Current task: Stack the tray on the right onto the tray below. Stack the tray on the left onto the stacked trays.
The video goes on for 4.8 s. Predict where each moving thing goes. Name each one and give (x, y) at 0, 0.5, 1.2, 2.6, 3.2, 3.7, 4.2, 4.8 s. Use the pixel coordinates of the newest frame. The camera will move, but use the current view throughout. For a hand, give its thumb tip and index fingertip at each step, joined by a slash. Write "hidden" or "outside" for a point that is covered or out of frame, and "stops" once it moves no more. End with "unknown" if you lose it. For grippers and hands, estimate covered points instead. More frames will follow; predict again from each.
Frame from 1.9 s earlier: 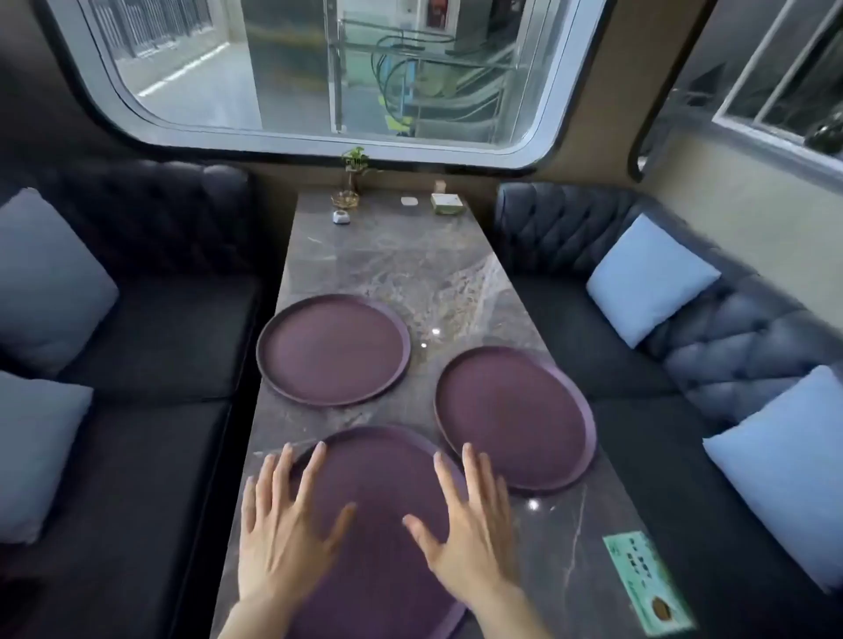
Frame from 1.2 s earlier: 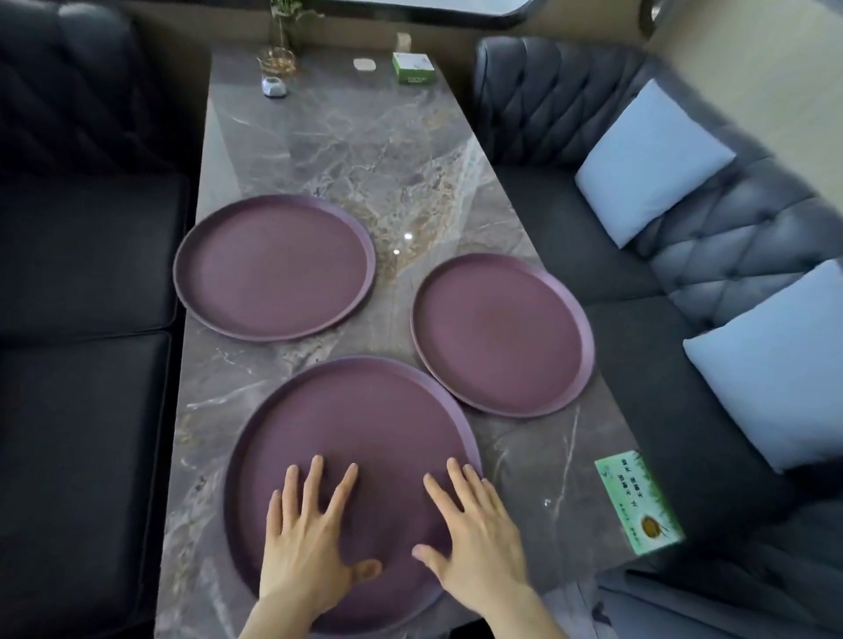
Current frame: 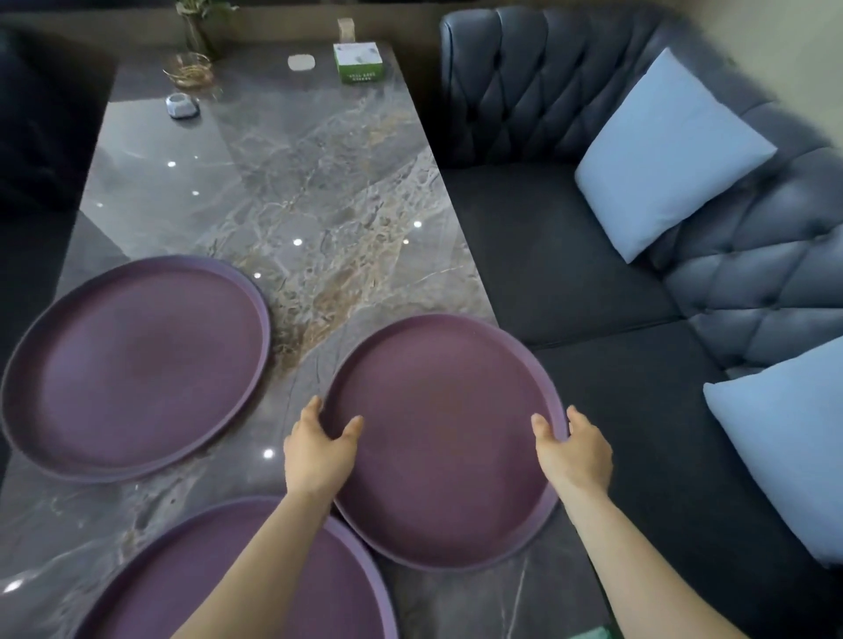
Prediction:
round purple tray: (444, 440) (386, 524) (311, 619) (346, 572) (346, 572) (346, 572) (346, 572) hidden
round purple tray: (136, 368) (136, 368) (136, 368) (136, 368) (136, 368) (140, 367) (187, 450) outside
left hand: (358, 418)/(314, 398) (204, 510)/(192, 489) outside outside outside (34, 411)/outside (22, 508)/outside outside
right hand: (537, 415)/(572, 408) (499, 508)/(514, 500) outside outside (237, 389)/(258, 397) (206, 331)/(272, 303) (314, 413)/(334, 410) outside

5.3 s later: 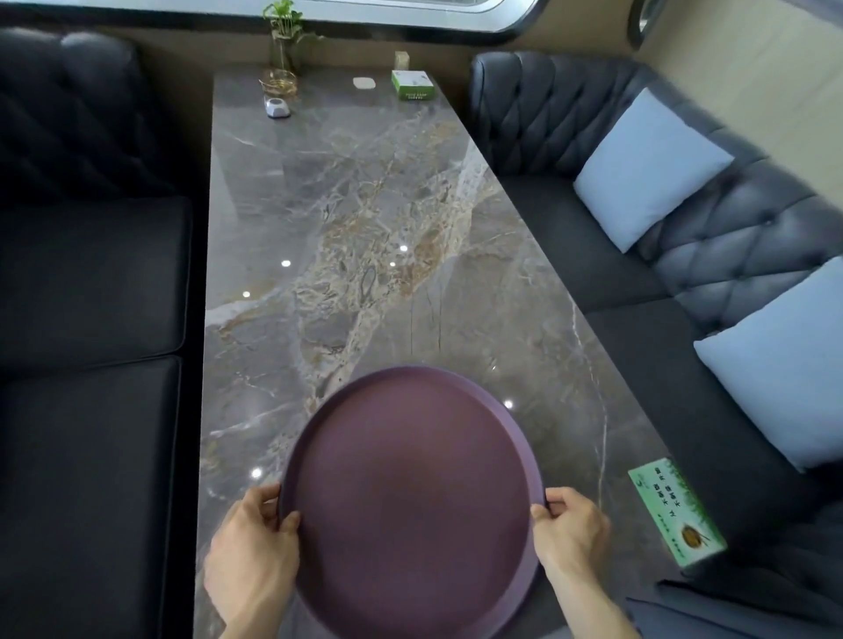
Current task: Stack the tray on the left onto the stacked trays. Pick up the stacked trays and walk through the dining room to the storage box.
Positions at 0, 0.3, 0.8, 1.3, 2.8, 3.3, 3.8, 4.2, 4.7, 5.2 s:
round purple tray: (412, 507) (412, 511) (412, 512) (416, 515) outside hidden hidden hidden hidden hidden
left hand: (300, 513)/(288, 489) (294, 515)/(288, 491) (290, 517)/(281, 496) (294, 507)/(284, 464) unknown
right hand: (537, 512)/(538, 504) (538, 510)/(539, 500) (540, 509)/(539, 501) (544, 510)/(543, 506) outside unknown

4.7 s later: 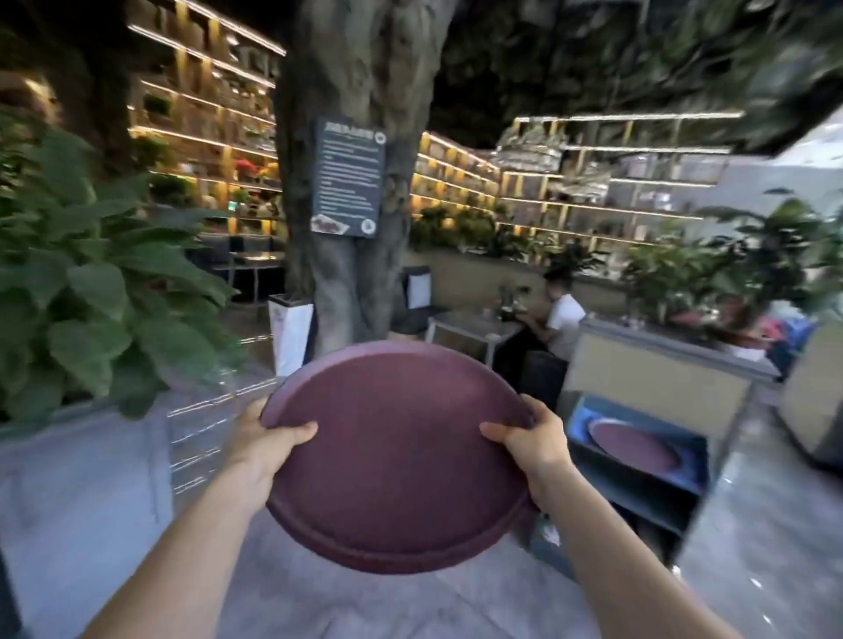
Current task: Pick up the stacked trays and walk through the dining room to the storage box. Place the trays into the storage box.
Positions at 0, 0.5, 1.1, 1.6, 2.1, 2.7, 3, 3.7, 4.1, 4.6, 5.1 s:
round purple tray: (398, 455) (661, 573) (811, 638) (767, 562) (704, 450) (686, 410) (682, 402) (646, 428) (635, 439) stops
left hand: (320, 432)/(296, 402) (571, 502)/(527, 455) (702, 549)/(645, 493) (684, 501)/(638, 462) (654, 419)/(629, 400) (650, 391)/(630, 378) (647, 388)/(629, 377) (619, 419)/(600, 417) (607, 431)/(590, 427) stops
right hand: (473, 427)/(513, 398) (794, 595)/outside outside outside (770, 462)/(811, 464) (728, 420)/(754, 422) (718, 410)/(737, 410) (678, 438)/(695, 446) (668, 451)/(689, 458) stops

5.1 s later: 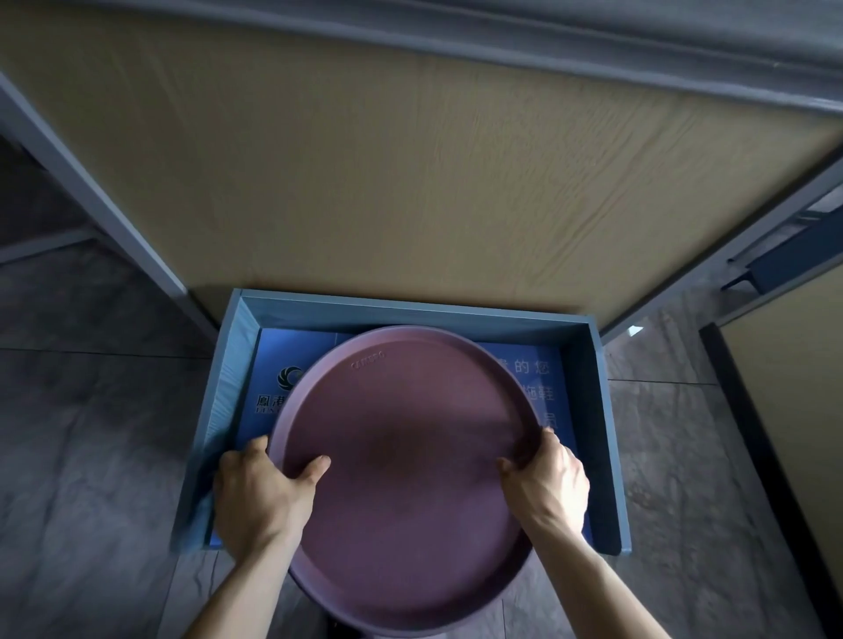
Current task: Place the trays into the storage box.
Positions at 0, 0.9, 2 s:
left hand: (328, 463)/(266, 451) (332, 461)/(269, 451) (442, 519)/(406, 406)
right hand: (500, 459)/(542, 439) (502, 461)/(538, 435) (451, 546)/(469, 423)

